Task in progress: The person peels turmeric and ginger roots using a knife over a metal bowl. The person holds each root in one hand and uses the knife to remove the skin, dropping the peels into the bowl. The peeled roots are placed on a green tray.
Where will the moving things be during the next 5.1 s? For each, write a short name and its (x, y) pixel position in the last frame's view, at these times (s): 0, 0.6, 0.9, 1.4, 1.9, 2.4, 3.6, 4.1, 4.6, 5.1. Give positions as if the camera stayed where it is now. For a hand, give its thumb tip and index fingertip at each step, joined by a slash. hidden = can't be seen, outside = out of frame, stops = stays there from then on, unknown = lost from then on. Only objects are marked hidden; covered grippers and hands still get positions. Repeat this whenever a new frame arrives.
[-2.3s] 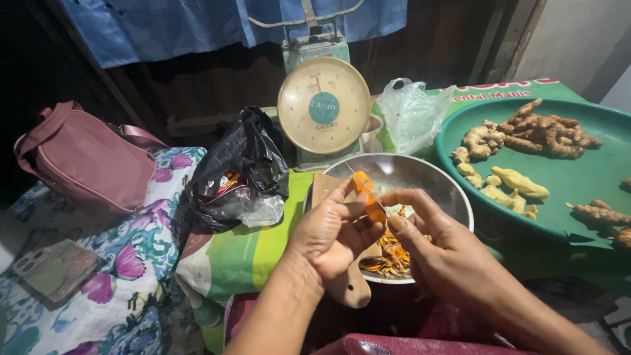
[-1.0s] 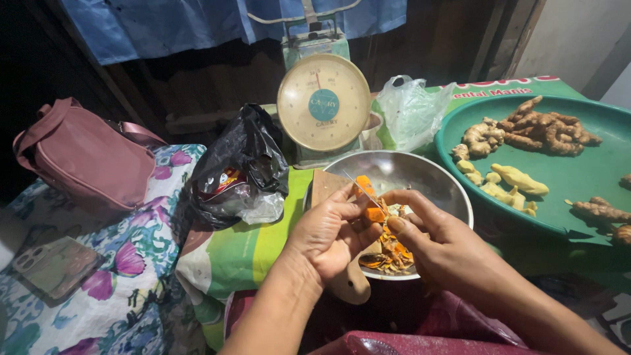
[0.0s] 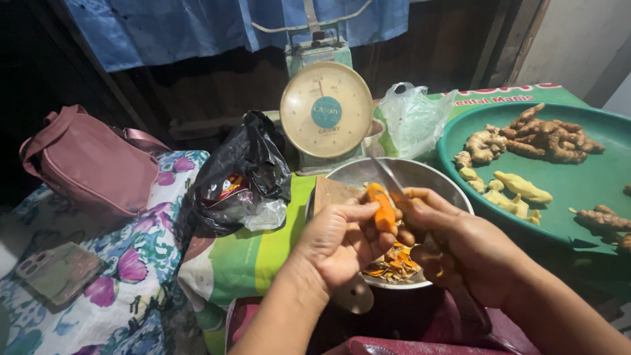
kitchen knife: (414, 219) (415, 226) (387, 231) (402, 216) (403, 208) (402, 207) (440, 196) (415, 215) (425, 219) (469, 232)
peeled orange turmeric root: (382, 208) (369, 207) (366, 207) (385, 215) (387, 208) (389, 212) (370, 214) (363, 218) (369, 204) (431, 205)
left hand: (374, 203)/(381, 193) (359, 209)/(362, 192) (357, 212)/(358, 191) (375, 215)/(381, 196) (376, 207)/(382, 192) (382, 207)/(391, 195) (365, 200)/(363, 187) (370, 219)/(355, 195) (385, 213)/(364, 184) (368, 204)/(379, 194)
right hand: (417, 208)/(394, 200) (414, 233)/(400, 207) (399, 240)/(385, 219) (410, 227)/(396, 214) (418, 223)/(398, 208) (416, 217)/(400, 205) (428, 212)/(423, 220) (398, 216)/(398, 198) (393, 240)/(394, 218) (452, 209)/(449, 219)

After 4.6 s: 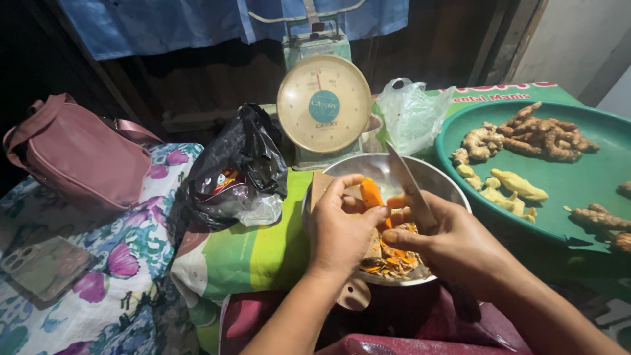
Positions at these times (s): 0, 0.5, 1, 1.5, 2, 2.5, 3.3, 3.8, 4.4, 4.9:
kitchen knife: (426, 217) (470, 230) (573, 176) (541, 174) (430, 238) (458, 207) (604, 188) (566, 176) (508, 172) (489, 197)
peeled orange turmeric root: (375, 201) (432, 203) (530, 189) (523, 199) (554, 199) stops
branched unpeeled turmeric root: (599, 218) (599, 218) (599, 218) (599, 218) (599, 218) (599, 218) (599, 218) (599, 218) (505, 180) (479, 207)
left hand: (386, 210)/(365, 181) (368, 201)/(380, 191) (390, 221)/(390, 193) (386, 218)/(388, 204) (413, 207)/(412, 211) (397, 210)/(377, 232) (387, 224)/(392, 200) (469, 208)/(479, 192) (467, 186)/(463, 193) (445, 192)/(452, 200)
right hand: (393, 237)/(395, 216) (454, 207)/(449, 217) (534, 200)/(545, 198) (519, 205)/(528, 187) (415, 234)/(412, 253) (429, 222)/(436, 220) (581, 212)/(577, 205) (560, 213)/(562, 212) (473, 193)/(485, 192) (463, 182)/(453, 193)

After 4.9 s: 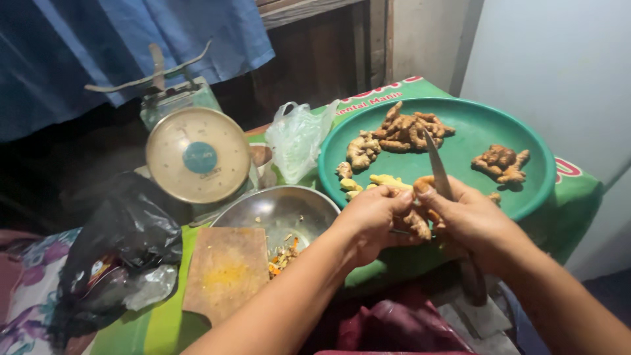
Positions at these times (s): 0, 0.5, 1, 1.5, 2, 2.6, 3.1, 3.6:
kitchen knife: (447, 197) (415, 209) (413, 228) (415, 225) (409, 236) (385, 225) (378, 215) (373, 214)
branched unpeeled turmeric root: (420, 215) (391, 231) (372, 265) stops
small unpeeled turmeric piece: hidden hidden (388, 231) (388, 209) (347, 204) (345, 200) (347, 201) (356, 207)
left hand: (407, 196)/(415, 202) (381, 204)/(386, 209) (370, 235)/(360, 228) (373, 210)/(376, 213) (355, 210)/(352, 203) (349, 209)/(348, 199) (351, 209)/(352, 199) (361, 212)/(362, 207)
right hand: (421, 184)/(414, 195) (397, 198)/(393, 217) (388, 218)/(389, 230) (386, 214)/(384, 224) (396, 196)/(381, 215) (379, 226)/(367, 212) (374, 223)/(363, 214) (377, 228)/(367, 217)

